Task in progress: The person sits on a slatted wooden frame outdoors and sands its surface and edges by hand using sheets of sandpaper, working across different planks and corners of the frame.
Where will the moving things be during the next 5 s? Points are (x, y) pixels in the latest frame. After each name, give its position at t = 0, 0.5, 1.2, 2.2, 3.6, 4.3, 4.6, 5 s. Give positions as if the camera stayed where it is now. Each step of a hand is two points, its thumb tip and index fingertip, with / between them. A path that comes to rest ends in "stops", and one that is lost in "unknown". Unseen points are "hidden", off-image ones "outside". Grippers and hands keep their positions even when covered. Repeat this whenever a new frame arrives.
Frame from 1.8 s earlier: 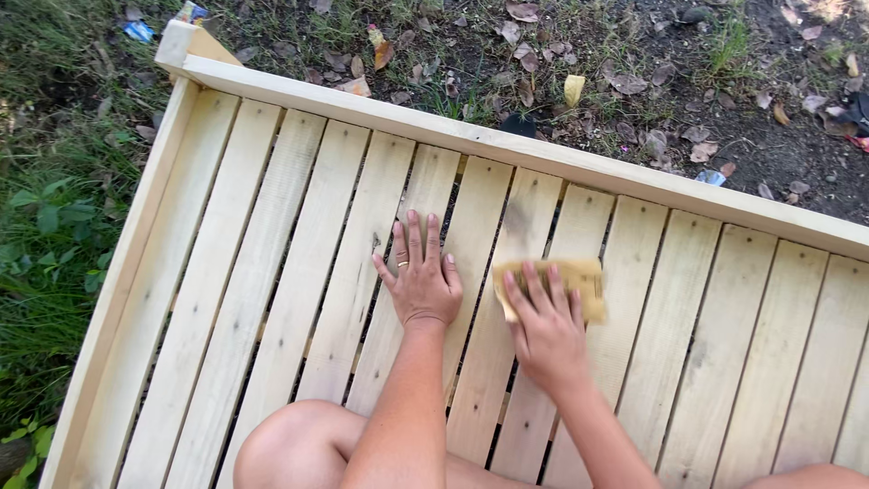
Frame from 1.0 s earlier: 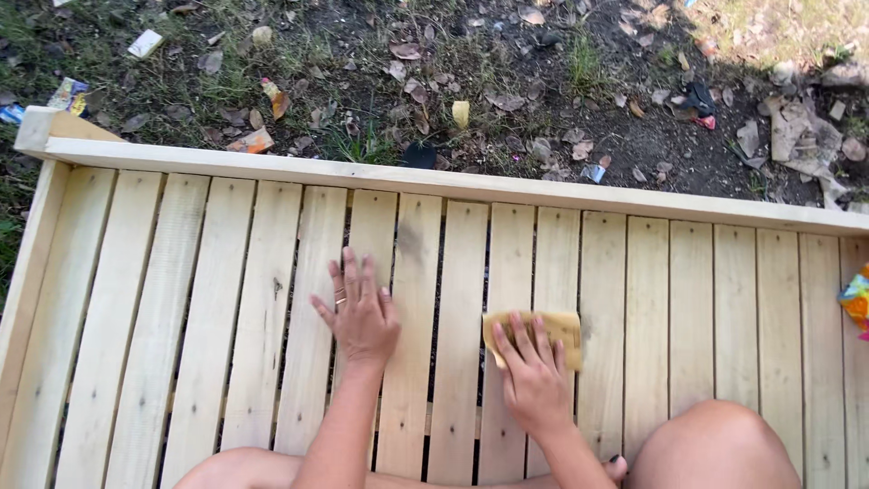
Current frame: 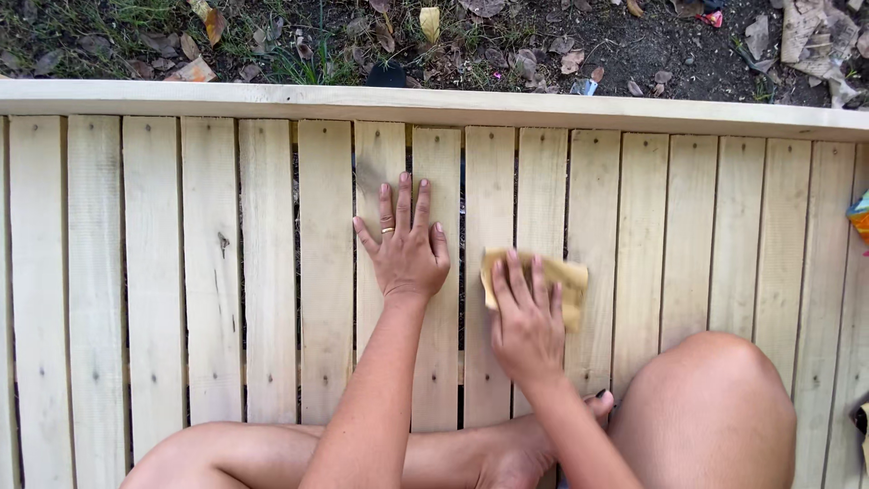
folded tan sandpaper sheet: (535, 287) (532, 239) (522, 250) (533, 223) (555, 238) (610, 320) (630, 397) (628, 175)
left hand: (434, 228)/(423, 179) (437, 226)/(424, 178) (435, 232)/(423, 184) (430, 238)/(422, 190) (428, 221)/(414, 176) (487, 217)/(484, 170) (520, 239)/(511, 194) (514, 246)/(505, 200)
right hand: (494, 305)/(497, 261) (489, 251)/(495, 208) (492, 262)/(482, 221) (496, 231)/(493, 191) (520, 256)/(520, 221) (559, 316)/(580, 280) (588, 409)/(593, 364) (579, 189)/(591, 150)

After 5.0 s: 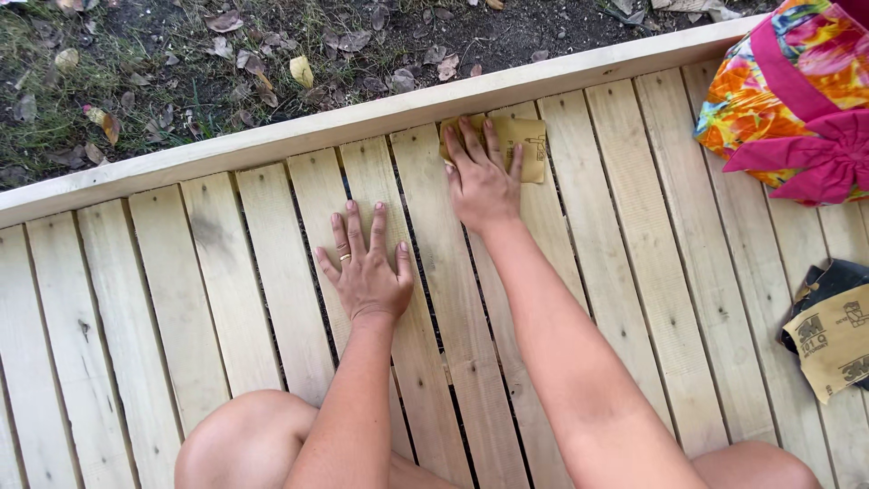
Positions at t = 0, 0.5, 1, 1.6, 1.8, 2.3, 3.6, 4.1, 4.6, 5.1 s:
folded tan sandpaper sheet: (494, 149) (538, 298) (560, 375) (543, 310) (561, 386) (525, 246) (499, 158) (557, 297) (584, 361) (531, 165)
right hand: (454, 176)/(452, 136) (499, 312)/(494, 274) (521, 395)/(518, 346) (502, 329)/(499, 282) (521, 404)/(517, 355) (487, 268)/(484, 227) (455, 176)/(457, 136) (515, 306)/(514, 268) (545, 380)/(537, 331) (486, 177)/(489, 142)

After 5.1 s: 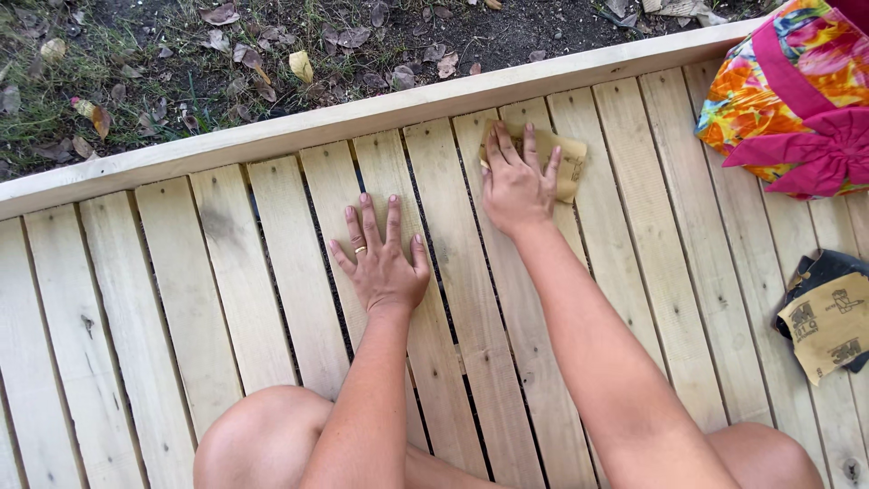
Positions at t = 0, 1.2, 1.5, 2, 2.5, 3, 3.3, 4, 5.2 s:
folded tan sandpaper sheet: (534, 160) (544, 303) (506, 160) (497, 250) (533, 373) (467, 176) (516, 319) (523, 201) (498, 261)
left hand: (412, 239)/(391, 195) (415, 238)/(393, 195) (414, 235)/(391, 190) (413, 235)/(397, 193) (411, 232)/(393, 190) (408, 225)/(392, 184) (414, 218)/(387, 176) (521, 221)/(524, 193) (409, 226)/(391, 182)
right hand: (490, 172)/(492, 137) (506, 318)/(498, 278) (466, 174)/(462, 138) (459, 270)/(453, 231) (500, 398)/(487, 351) (427, 196)/(420, 155) (483, 338)/(472, 298) (617, 209)/(581, 178) (466, 271)/(484, 248)

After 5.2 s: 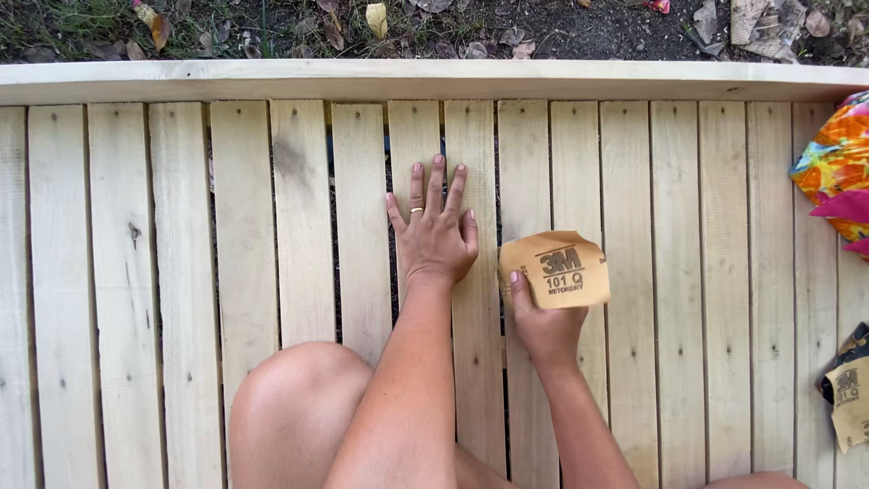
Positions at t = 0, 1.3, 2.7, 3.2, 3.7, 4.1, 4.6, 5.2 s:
folded tan sandpaper sheet: (554, 272) (511, 200) (496, 170) (501, 212) (500, 158) (496, 139) (498, 151) (614, 258)
right hand: (518, 274)/(542, 256) (505, 219)/(512, 222) (494, 219)/(504, 218) (496, 221)/(503, 218) (495, 198)/(505, 198) (495, 191)/(503, 191) (496, 186)/(504, 184) (582, 268)/(580, 261)

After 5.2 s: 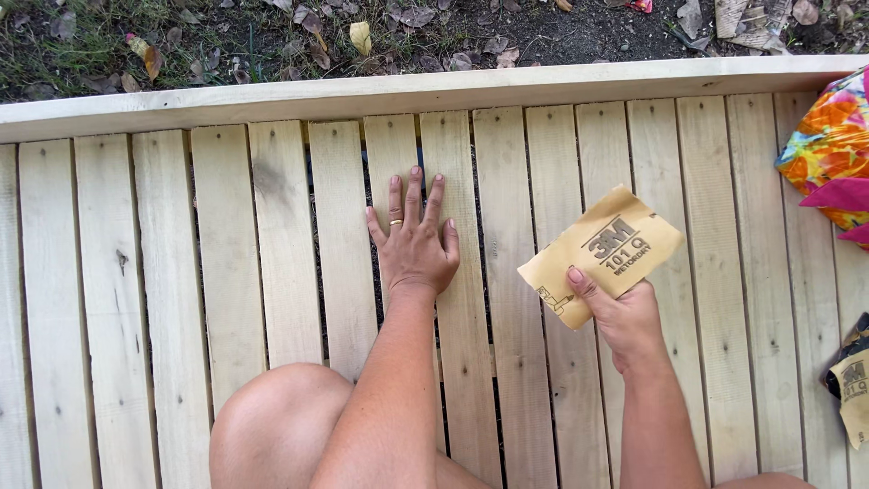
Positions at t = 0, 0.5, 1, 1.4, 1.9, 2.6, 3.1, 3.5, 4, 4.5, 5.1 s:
folded tan sandpaper sheet: (602, 257) (546, 245) (527, 199) (524, 229) (540, 240) (550, 313) (541, 240) (516, 175) (544, 306) (535, 264) (510, 210)
right hand: (569, 269)/(569, 262) (500, 247)/(552, 206) (482, 226)/(514, 173) (479, 241)/(545, 185) (496, 229)/(557, 179) (499, 302)/(510, 269) (492, 244)/(500, 201) (464, 176)/(472, 136) (497, 300)/(504, 261) (489, 259)/(488, 223) (470, 205)/(463, 170)

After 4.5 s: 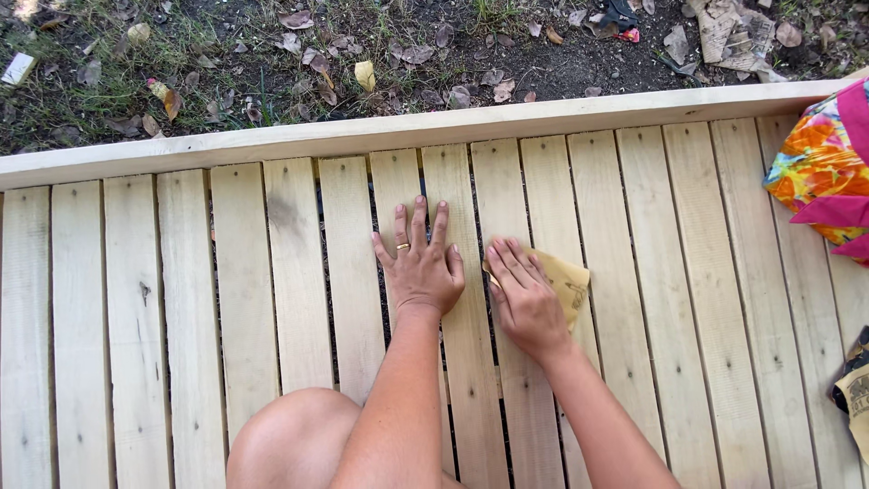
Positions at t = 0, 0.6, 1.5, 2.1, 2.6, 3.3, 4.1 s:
folded tan sandpaper sheet: (538, 285) (511, 233) (557, 255) (546, 260) (526, 194) (574, 250) (557, 222)
left hand: (451, 252)/(441, 204) (454, 255)/(443, 207) (448, 254)/(438, 205) (447, 251)/(437, 203) (445, 256)/(437, 208) (504, 290)/(488, 245) (499, 286)/(490, 242)
right hand: (493, 281)/(491, 247) (472, 230)/(465, 197) (511, 255)/(510, 217) (504, 264)/(503, 224) (479, 196)/(483, 166) (528, 249)/(533, 215) (512, 224)/(512, 191)

